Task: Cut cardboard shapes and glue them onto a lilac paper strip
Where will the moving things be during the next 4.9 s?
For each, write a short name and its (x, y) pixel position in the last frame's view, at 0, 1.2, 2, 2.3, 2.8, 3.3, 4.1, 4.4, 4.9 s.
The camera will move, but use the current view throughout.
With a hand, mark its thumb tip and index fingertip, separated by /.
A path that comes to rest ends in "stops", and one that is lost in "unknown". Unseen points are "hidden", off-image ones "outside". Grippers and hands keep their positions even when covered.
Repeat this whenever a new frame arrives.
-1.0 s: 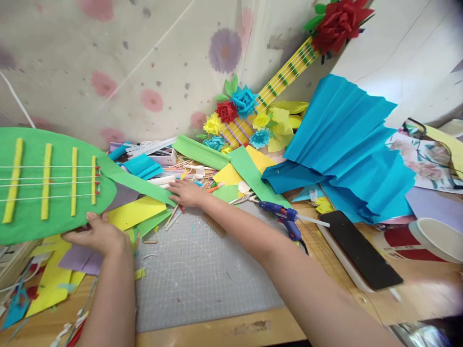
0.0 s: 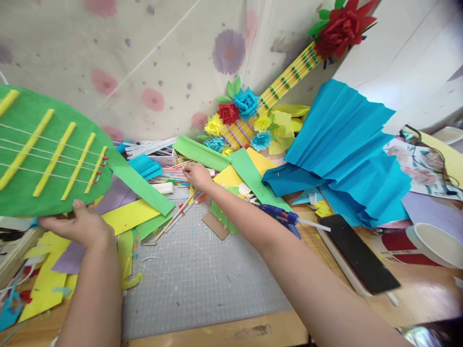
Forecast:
green paper lute: (36, 152) (138, 134) (130, 133) (155, 146) (159, 160) (157, 167) stops
orange pen: hidden (211, 200) (205, 195) (205, 195) (224, 186) (234, 198) (242, 200) (244, 207) (233, 210)
small cardboard rectangle: (216, 225) (216, 225) (216, 225) (216, 225) (216, 225) (216, 225) (216, 225) (218, 225) (216, 215)
left hand: (88, 203)/(55, 201) (154, 187)/(144, 182) (151, 184)/(141, 180) (166, 188)/(160, 185) (168, 187)/(140, 177) (225, 211)/(227, 210) (208, 211)/(205, 205) (227, 228)/(214, 211) (222, 223)/(219, 199)
right hand: (185, 171)/(183, 173) (222, 187)/(223, 192) (207, 173)/(206, 174) (214, 194)/(208, 193) (221, 195)/(224, 190) (226, 207)/(230, 200) (235, 203)/(237, 201) (234, 203)/(237, 201) (223, 222)/(229, 212)

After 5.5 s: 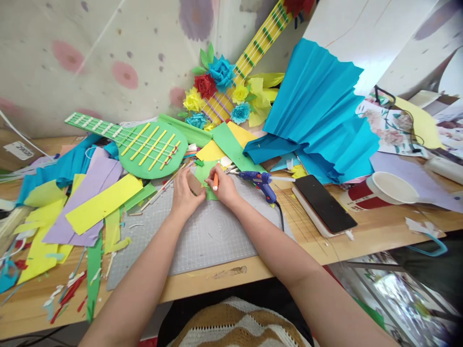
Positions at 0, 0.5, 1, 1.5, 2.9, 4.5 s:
orange pen: (216, 179) (211, 181) (210, 182) (215, 180) hidden (181, 189)
small cardboard rectangle: (195, 183) (195, 182) (194, 182) (182, 174) (192, 184) (192, 184)
left hand: (203, 190)/(190, 167) (205, 188)/(190, 167) (203, 187)/(190, 165) (192, 179)/(175, 157) (190, 176)/(190, 170) (255, 149)/(248, 142)
right hand: (207, 181)/(210, 178) (203, 184)/(205, 179) (203, 185)/(205, 183) (207, 182)/(206, 180) (252, 159)/(251, 165) (277, 149)/(279, 137)

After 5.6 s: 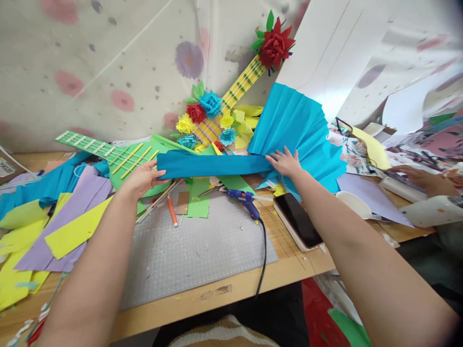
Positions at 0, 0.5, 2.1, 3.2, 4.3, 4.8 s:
orange pen: (172, 211) (172, 211) (172, 211) (172, 211) (172, 211) (189, 201)
blue paper strip: (213, 165) (214, 175) (224, 194) stops
large cardboard sheet with oval cutout: hidden (418, 142) (411, 120) (214, 154) (117, 211) (118, 231)
left hand: (169, 173)/(166, 160) (166, 173)/(157, 165) (303, 157)/(304, 144) (175, 205)/(176, 190) (33, 221)/(34, 220) (21, 240)/(31, 237)
right hand: (268, 157)/(270, 154) (269, 144)/(267, 149) (310, 156)/(290, 153) (249, 147)/(251, 142) (197, 214)/(198, 214) (172, 219)/(170, 213)

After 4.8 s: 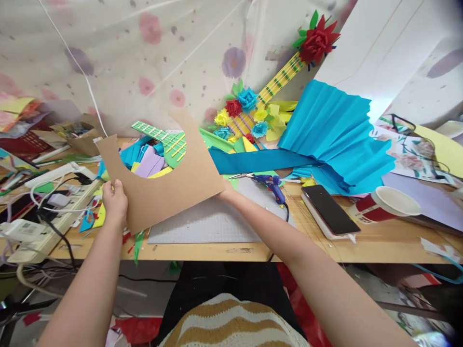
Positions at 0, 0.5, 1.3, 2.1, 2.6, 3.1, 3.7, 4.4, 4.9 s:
orange pen: (222, 177) (240, 168) (238, 175) (238, 179) (241, 178) (234, 175) (231, 180) (227, 181) (236, 186)
large cardboard sheet with oval cutout: (174, 185) (195, 201) (170, 212) (175, 166) (169, 154) (140, 150) (171, 153) (128, 189) (154, 200)
left hand: (119, 181)/(122, 182) (157, 177)/(158, 176) (157, 157)/(149, 148) (216, 195)/(214, 174) (204, 194)/(210, 183) (186, 187)/(190, 176) (212, 196)/(218, 186) (199, 180)/(190, 175) (217, 178)/(206, 176)
right hand: (208, 189)/(206, 184) (242, 174)/(238, 165) (232, 178)/(235, 173) (232, 182)/(237, 178) (232, 183)/(235, 177) (236, 189)/(229, 181) (233, 185)/(225, 178) (235, 183)/(231, 185) (251, 170)/(245, 173)

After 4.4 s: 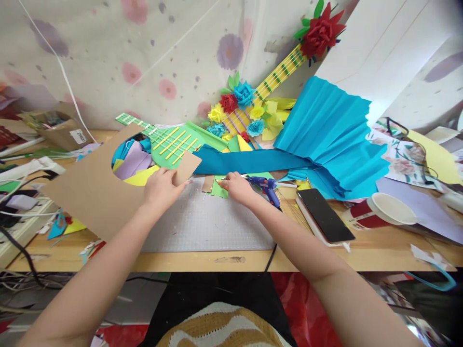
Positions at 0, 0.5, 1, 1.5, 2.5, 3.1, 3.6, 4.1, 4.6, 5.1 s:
orange pen: (219, 182) (228, 186) stops
blue paper strip: (247, 161) (247, 161) (237, 158) (249, 139) (255, 132) stops
large cardboard sheet with oval cutout: (101, 193) (134, 205) (135, 203) (137, 197) (134, 202) (130, 202) (131, 202) (131, 202) (136, 199) (137, 196)
wide green paper strip: hidden hidden (249, 156) (249, 156) (249, 156) (249, 156) (249, 156) (249, 156) (250, 150) (267, 160)
left hand: (187, 182)/(178, 176) (207, 181)/(195, 178) (204, 178)/(194, 174) (204, 177)/(194, 171) (205, 185)/(194, 178) (207, 173)/(204, 179) (197, 180)/(192, 172) (200, 182)/(191, 173) (202, 176)/(193, 165) (204, 176)/(193, 161)
right hand: (227, 186)/(223, 187) (245, 171)/(238, 174) (253, 165)/(246, 151) (268, 143)/(271, 140) (257, 165)/(253, 166) (257, 161)/(259, 164) (255, 150)/(247, 142) (248, 175)/(247, 174) (252, 171)/(248, 168) (255, 147)/(250, 150)

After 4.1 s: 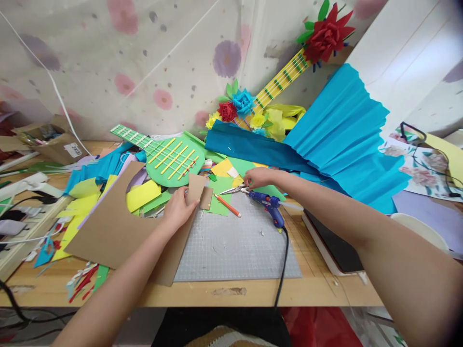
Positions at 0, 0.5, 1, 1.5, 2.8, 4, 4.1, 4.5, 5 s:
large cardboard sheet with oval cutout: (122, 227) (127, 223) (128, 220) (126, 222) (130, 214) (129, 210) (128, 211) (136, 212) (141, 194)
white-handled scissors: hidden hidden (251, 155) (236, 147) (214, 215) (212, 210) (212, 210) (215, 212) (221, 206)
wide green paper strip: (246, 170) (251, 167) (270, 178) (252, 184) stops
left hand: (197, 199)/(188, 189) (199, 193)/(189, 181) (201, 194)/(190, 176) (197, 208)/(186, 190) (200, 216)/(185, 195) (196, 213)/(182, 198) (197, 212)/(182, 198) (201, 216)/(186, 201) (192, 240)/(188, 214)
right hand: (250, 189)/(248, 187) (254, 185)/(249, 181) (257, 161)/(251, 163) (234, 156)/(237, 158) (209, 227)/(222, 227) (202, 220)/(215, 219) (202, 218)/(216, 220) (206, 220)/(224, 223) (210, 206)/(221, 217)

